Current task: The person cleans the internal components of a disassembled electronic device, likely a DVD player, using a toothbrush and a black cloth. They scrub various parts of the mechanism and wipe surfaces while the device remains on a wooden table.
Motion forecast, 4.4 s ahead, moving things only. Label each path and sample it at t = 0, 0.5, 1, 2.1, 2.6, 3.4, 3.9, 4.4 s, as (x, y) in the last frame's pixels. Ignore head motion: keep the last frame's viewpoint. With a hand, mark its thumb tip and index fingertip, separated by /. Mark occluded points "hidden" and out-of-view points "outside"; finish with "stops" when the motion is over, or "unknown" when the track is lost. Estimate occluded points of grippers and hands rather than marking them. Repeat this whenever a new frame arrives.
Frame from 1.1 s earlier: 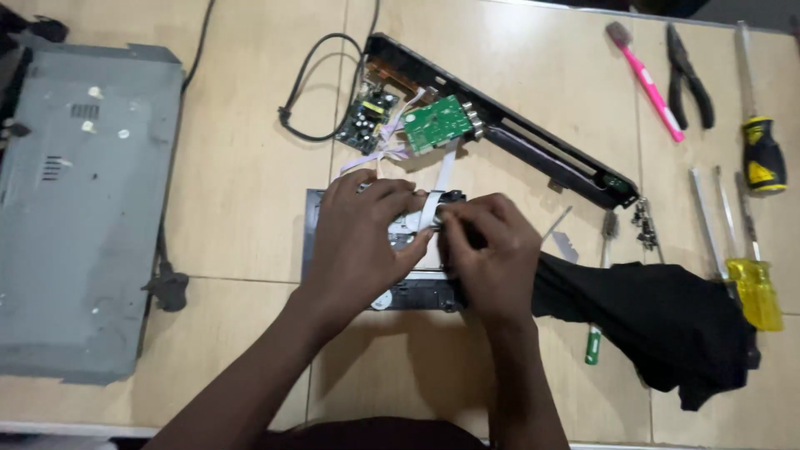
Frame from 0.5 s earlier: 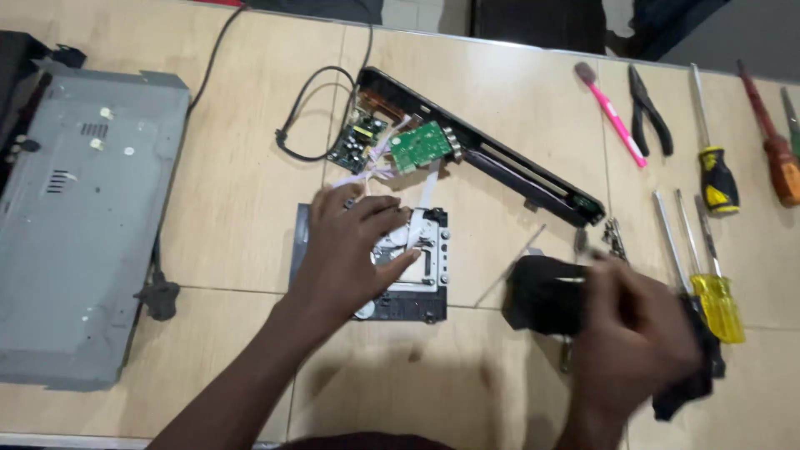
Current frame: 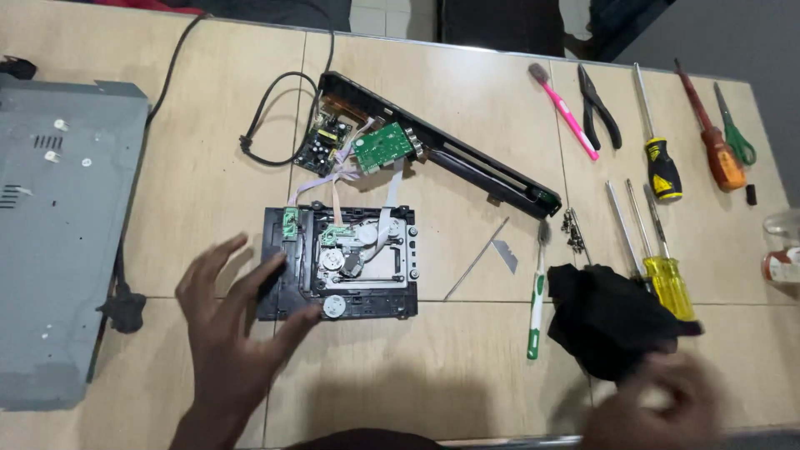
green and white toothbrush: (539, 290) (547, 273) (539, 273) (439, 268) (434, 272) (430, 297) (450, 269) (442, 290)
left hand: (318, 314)/(280, 258) (287, 317)/(263, 284) (310, 326)/(256, 265) (321, 330)/(254, 244) stops
right hand: (656, 367)/(649, 363) (546, 329)/(561, 327) (534, 313)/(541, 316) (476, 314)/(470, 289) (474, 314)/(460, 289) (479, 336)/(469, 310) (483, 314)/(481, 290) (488, 330)/(479, 311)

